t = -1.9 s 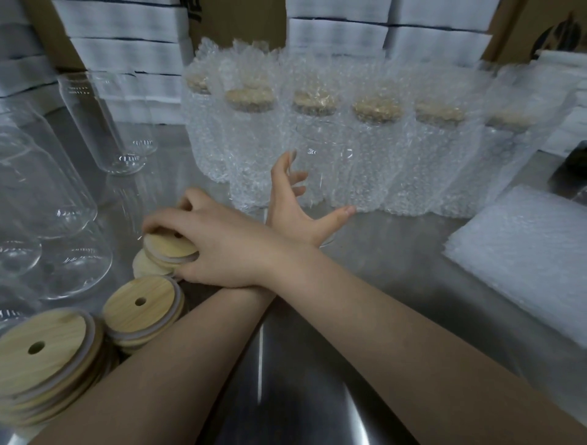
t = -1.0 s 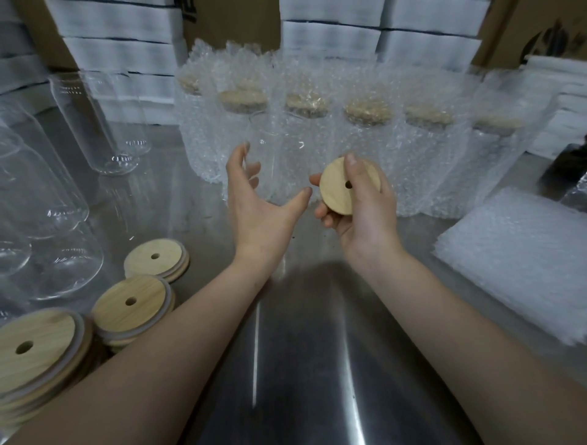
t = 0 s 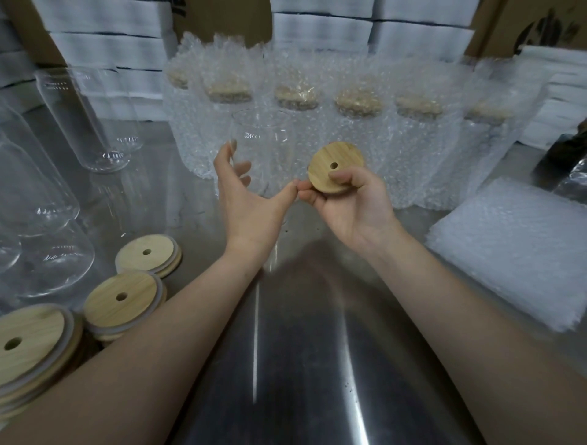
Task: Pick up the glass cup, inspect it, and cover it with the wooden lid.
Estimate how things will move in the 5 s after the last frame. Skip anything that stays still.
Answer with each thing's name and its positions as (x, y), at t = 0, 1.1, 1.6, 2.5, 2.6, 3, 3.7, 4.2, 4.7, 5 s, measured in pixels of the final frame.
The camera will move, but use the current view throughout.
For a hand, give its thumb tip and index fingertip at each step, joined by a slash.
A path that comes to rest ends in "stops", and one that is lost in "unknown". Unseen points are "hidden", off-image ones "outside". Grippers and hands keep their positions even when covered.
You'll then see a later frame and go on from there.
clear glass cup: (262, 162) (265, 162) (265, 163) (263, 163) (263, 163) (262, 163) (266, 163) (267, 164) (276, 167) (276, 170)
round wooden lid: (335, 167) (336, 171) (330, 167) (325, 175) (326, 174) (329, 165) (334, 164) (339, 168) (344, 171) (346, 166)
left hand: (300, 179)/(234, 143) (300, 180)/(240, 143) (303, 178)/(239, 143) (308, 180)/(240, 143) (305, 180)/(240, 143) (302, 177)/(238, 143) (304, 176)/(243, 143) (305, 181)/(243, 144) (313, 183)/(251, 147) (312, 175)/(252, 148)
right hand: (323, 181)/(322, 154) (304, 185)/(317, 151) (335, 142)/(309, 135) (318, 150)/(319, 160) (327, 148)/(317, 157) (336, 156)/(327, 134) (311, 173)/(334, 140) (320, 161)/(339, 145) (362, 148)/(344, 149) (363, 151)/(345, 145)

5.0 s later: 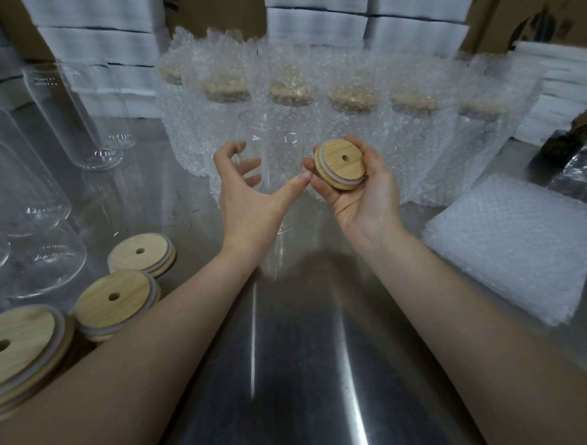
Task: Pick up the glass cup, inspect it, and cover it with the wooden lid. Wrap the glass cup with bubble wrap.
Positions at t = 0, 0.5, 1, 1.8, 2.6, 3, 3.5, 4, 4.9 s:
clear glass cup: (271, 167) (273, 163) (290, 170) (290, 171) (286, 171) (285, 171) (262, 166) (224, 168) (208, 173)
round wooden lid: (341, 162) (343, 150) (336, 129) (331, 143) (325, 143) (319, 141) (271, 115) (219, 110) (202, 112)
bubble wrap pouch: (511, 239) (511, 239) (511, 239) (511, 239) (511, 239) (511, 239) (511, 239) (517, 237) (431, 212)
left hand: (307, 172)/(246, 144) (308, 170)/(246, 139) (321, 192)/(276, 126) (322, 196)/(281, 130) (318, 192)/(277, 132) (320, 192)/(277, 130) (297, 167)/(227, 128) (257, 154)/(183, 132) (288, 150)/(255, 94)
right hand: (359, 148)/(341, 141) (362, 135)/(347, 117) (332, 141)/(334, 100) (326, 146)/(320, 108) (320, 143)/(319, 107) (322, 141)/(321, 104) (400, 145)/(398, 172) (443, 209)/(446, 208) (422, 152)/(409, 129)

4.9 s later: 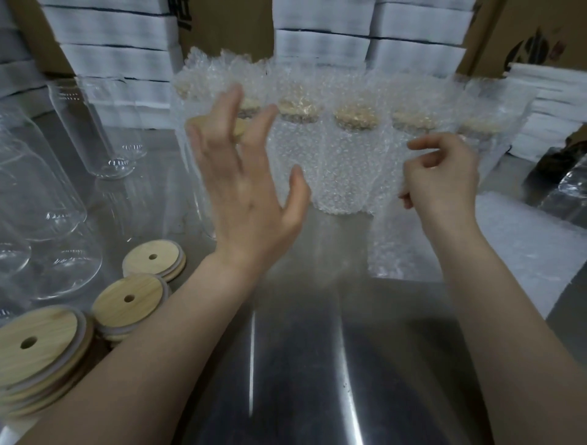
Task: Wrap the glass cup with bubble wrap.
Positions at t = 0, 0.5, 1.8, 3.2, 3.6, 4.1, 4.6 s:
clear glass cup: (216, 184) (216, 184) (216, 184) (222, 182) (277, 129) (345, 143) (338, 155)
round wooden lid: (216, 128) (216, 128) (216, 128) (218, 128) (326, 59) (389, 67) (369, 84)
bubble wrap pouch: (429, 225) (362, 232) (342, 226) (353, 224) (332, 213) (352, 235) (349, 237)
left hand: (296, 165)/(268, 115) (326, 215)/(331, 209) (313, 197)/(291, 191) (305, 226)/(300, 213) (304, 213)/(308, 214) (298, 191)/(306, 209) (283, 174)/(289, 198)
right hand: (421, 168)/(409, 147) (370, 167)/(369, 159) (318, 200)/(314, 192) (194, 181)/(251, 129) (269, 121)/(311, 106) (359, 116)/(345, 120) (344, 130)/(351, 123)

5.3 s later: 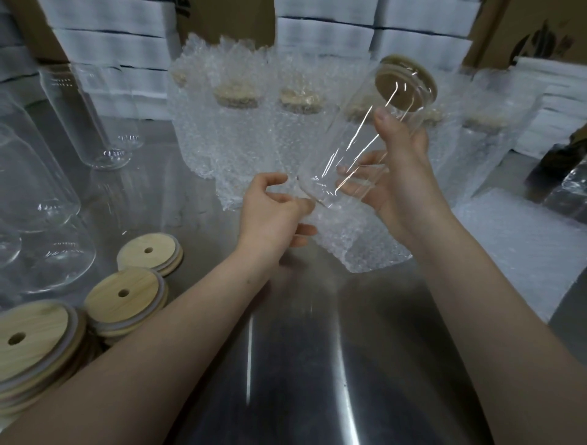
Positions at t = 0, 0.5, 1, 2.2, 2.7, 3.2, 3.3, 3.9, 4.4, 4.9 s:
clear glass cup: (362, 139) (352, 146) (357, 149) (372, 137) (362, 135) (374, 132) (373, 132) (376, 130) (367, 137) (359, 143)
round wooden lid: (406, 82) (400, 90) (395, 87) (426, 75) (402, 75) (419, 72) (414, 73) (414, 71) (393, 78) (383, 87)
bubble wrap pouch: (358, 229) (353, 231) (351, 227) (330, 216) (324, 230) (329, 229) (333, 227) (340, 223) (346, 231) (339, 235)
left hand: (310, 202)/(291, 176) (323, 233)/(285, 159) (295, 208)/(293, 190) (344, 221)/(298, 148) (345, 196)/(297, 139) (324, 165)/(301, 158) (317, 173)/(297, 160) (303, 190)/(326, 161) (330, 197)/(327, 194) (325, 171)/(299, 164)
right hand: (373, 110)/(378, 118) (358, 119)/(379, 130) (346, 129)/(386, 120) (363, 123)/(412, 115) (351, 124)/(393, 110) (364, 117)/(411, 111) (359, 122)/(413, 112) (352, 127)/(415, 107) (342, 132)/(401, 108) (341, 132)/(390, 117)

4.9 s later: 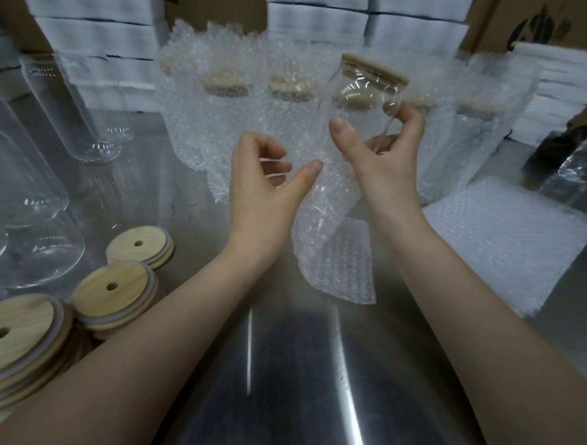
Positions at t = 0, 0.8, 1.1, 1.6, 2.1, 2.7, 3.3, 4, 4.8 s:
clear glass cup: (350, 130) (318, 144) (312, 154) (302, 170) (291, 181) (301, 179) (303, 181) stops
round wooden lid: (374, 72) (344, 90) (337, 105) (318, 120) (296, 124) (304, 117) (309, 122) (305, 120) (314, 127)
bubble wrap pouch: (330, 225) (302, 213) (295, 212) (293, 208) (292, 203) (301, 188) (303, 189) (302, 179) (301, 179)
left hand: (315, 160)/(288, 153) (342, 179)/(285, 127) (335, 181)/(282, 130) (331, 170)/(276, 117) (316, 154)/(264, 106) (311, 148)/(275, 90) (265, 122)/(278, 116) (263, 104)/(261, 92) (252, 110)/(254, 97)
right hand: (331, 119)/(382, 103) (310, 136)/(360, 87) (302, 146)/(351, 107) (304, 143)/(337, 123) (317, 126)/(319, 127) (351, 146)/(342, 91) (348, 146)/(341, 114) (363, 135)/(379, 124) (362, 126)/(374, 109)

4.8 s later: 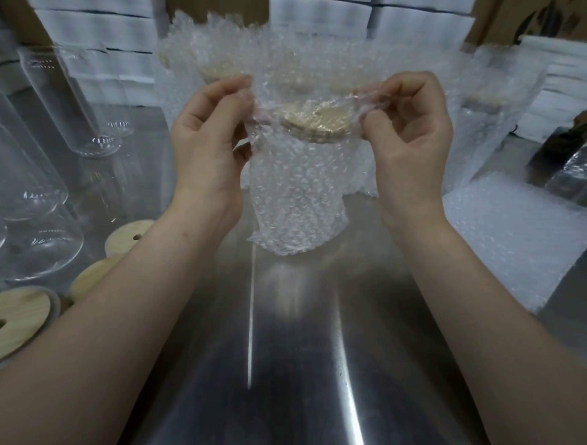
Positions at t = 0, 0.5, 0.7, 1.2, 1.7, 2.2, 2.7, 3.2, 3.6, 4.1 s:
left hand: (251, 102)/(254, 88) (214, 40)/(246, 70) (305, 119)/(277, 97) (271, 103)/(263, 107) (270, 107)/(278, 108) (249, 81)/(249, 103) (278, 81)/(272, 85) (271, 135)/(263, 130) (282, 127)/(285, 124) (317, 168)/(307, 124)
right hand: (364, 119)/(377, 101) (370, 109)/(390, 69) (356, 115)/(340, 82) (343, 109)/(346, 111) (355, 121)/(361, 96) (354, 111)/(356, 97) (356, 111)/(360, 100) (355, 133)/(355, 118) (352, 123)/(347, 136) (340, 127)/(315, 120)

